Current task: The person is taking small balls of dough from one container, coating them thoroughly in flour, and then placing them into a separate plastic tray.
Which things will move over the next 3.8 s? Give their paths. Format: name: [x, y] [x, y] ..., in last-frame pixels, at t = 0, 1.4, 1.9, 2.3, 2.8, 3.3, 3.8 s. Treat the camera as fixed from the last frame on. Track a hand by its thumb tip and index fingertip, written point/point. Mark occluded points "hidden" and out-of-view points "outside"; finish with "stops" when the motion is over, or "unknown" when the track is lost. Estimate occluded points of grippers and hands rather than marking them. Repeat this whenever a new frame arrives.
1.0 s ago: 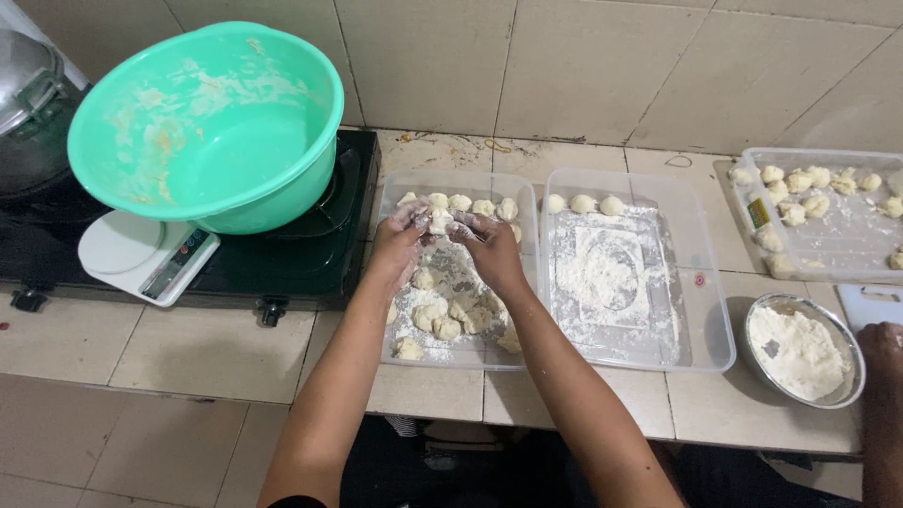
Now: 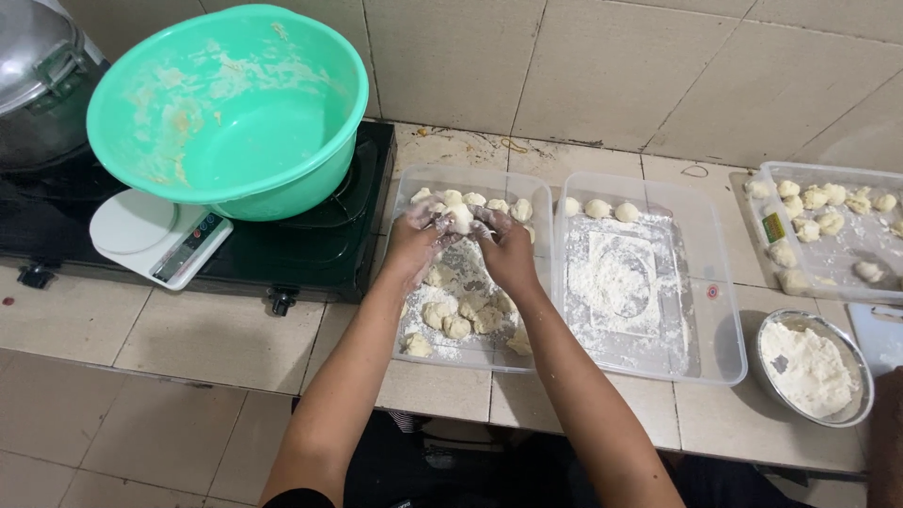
small floured dough ball: [459, 217] [450, 236] [460, 227] [448, 225] [453, 238] [451, 239] [450, 222]
left hand: [451, 217]/[444, 201] [451, 213]/[457, 215] [451, 209]/[469, 234] [446, 212]/[443, 209] [449, 223]/[447, 226] [452, 223]/[451, 215] [441, 213]/[444, 204]
right hand: [474, 223]/[472, 210] [456, 237]/[457, 218] [467, 223]/[466, 215] [459, 236]/[461, 210] [461, 233]/[472, 222] stops

